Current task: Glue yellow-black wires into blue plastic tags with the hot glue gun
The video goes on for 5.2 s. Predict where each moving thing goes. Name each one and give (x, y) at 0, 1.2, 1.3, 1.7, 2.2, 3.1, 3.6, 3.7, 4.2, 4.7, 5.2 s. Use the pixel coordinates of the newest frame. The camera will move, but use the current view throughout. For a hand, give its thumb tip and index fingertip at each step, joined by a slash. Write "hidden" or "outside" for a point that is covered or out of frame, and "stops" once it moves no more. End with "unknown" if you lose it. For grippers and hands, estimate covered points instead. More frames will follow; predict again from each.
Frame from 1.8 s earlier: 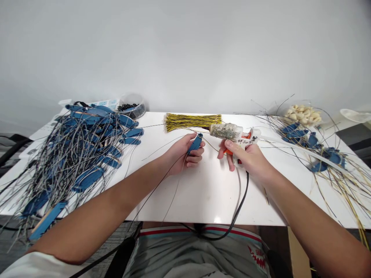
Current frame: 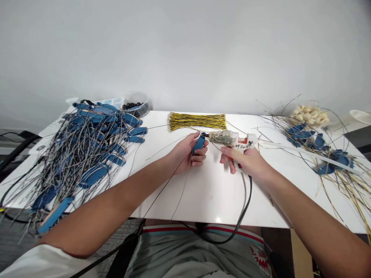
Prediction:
right hand: (220, 149)/(223, 158) (221, 151)/(227, 166) (221, 150)/(227, 166) (222, 150)/(229, 166) (221, 150)/(230, 167) (221, 149)/(230, 167) (222, 150)/(229, 165) stops

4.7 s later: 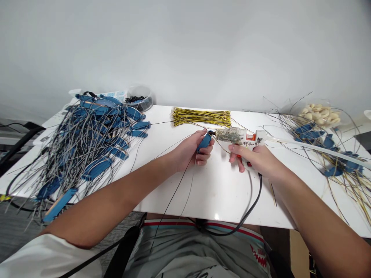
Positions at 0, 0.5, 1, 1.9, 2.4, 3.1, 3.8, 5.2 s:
right hand: (227, 146)/(230, 162) (226, 147)/(231, 162) (225, 149)/(231, 162) (226, 148)/(231, 162) (225, 149)/(230, 161) (228, 146)/(232, 161) (227, 147)/(231, 159) (228, 146)/(229, 154)

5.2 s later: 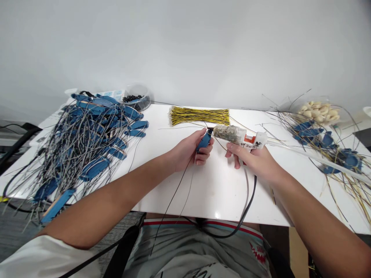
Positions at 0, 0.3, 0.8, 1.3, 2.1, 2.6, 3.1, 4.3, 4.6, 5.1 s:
white hot glue gun with orange trigger: (243, 139) (243, 138) (243, 140) (242, 140) (243, 139) (242, 140) (253, 130) (256, 127) stops
left hand: (209, 130)/(211, 145) (209, 130)/(211, 145) (208, 130)/(211, 144) (208, 130)/(211, 145) (209, 130)/(211, 145) (210, 130)/(211, 145) (209, 129)/(211, 145) (209, 134)/(206, 141) (213, 137)/(207, 145) (212, 131)/(212, 148)
right hand: (226, 145)/(228, 153) (227, 144)/(228, 152) (226, 147)/(229, 157) (226, 146)/(228, 157) (226, 145)/(228, 153) (227, 144)/(230, 154) (236, 133)/(234, 144) (187, 138)/(190, 142) (193, 147)/(187, 146) (213, 112)/(216, 122)

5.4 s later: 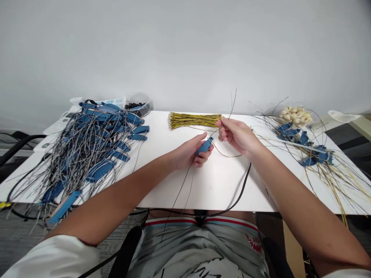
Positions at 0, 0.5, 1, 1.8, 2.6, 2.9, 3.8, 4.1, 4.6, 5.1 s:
blue plastic tag with wires: (205, 146) (206, 147) (208, 153) (209, 155) (205, 151) (205, 149) (196, 134) (200, 136) (205, 137) (205, 136)
left hand: (209, 133)/(210, 150) (211, 136)/(210, 153) (215, 141)/(213, 161) (216, 141)/(213, 164) (212, 136)/(209, 158) (209, 134)/(209, 155) (187, 121)/(202, 134) (195, 123)/(210, 138) (196, 125)/(200, 132) (198, 122)/(195, 134)
right hand: (222, 117)/(217, 125) (224, 125)/(227, 137) (219, 132)/(228, 142) (225, 129)/(234, 141) (220, 134)/(226, 136) (222, 131)/(214, 128) (202, 140)/(200, 154) (202, 140)/(202, 154) (202, 144)/(206, 152) (203, 144)/(206, 151)

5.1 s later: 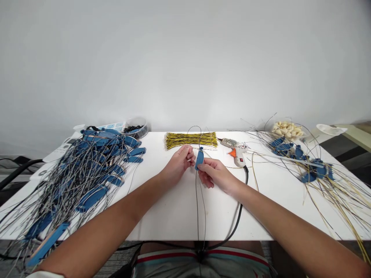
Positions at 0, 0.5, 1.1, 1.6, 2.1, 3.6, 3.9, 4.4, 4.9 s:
left hand: (192, 144)/(190, 155) (193, 146)/(190, 157) (192, 145)/(191, 155) (189, 147)/(188, 152) (177, 149)/(180, 158) (187, 143)/(187, 151) (189, 142)/(185, 156) (191, 144)/(191, 151) (195, 147)/(195, 155)

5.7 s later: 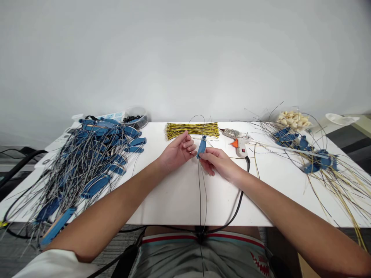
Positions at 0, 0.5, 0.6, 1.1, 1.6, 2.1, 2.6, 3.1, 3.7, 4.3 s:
left hand: (187, 131)/(187, 141) (193, 138)/(190, 143) (193, 139)/(190, 144) (192, 138)/(187, 145) (193, 137)/(194, 143) (193, 138)/(189, 145) (192, 136)/(192, 143) (192, 136)/(194, 142) (193, 139)/(184, 148) (192, 138)/(191, 144)

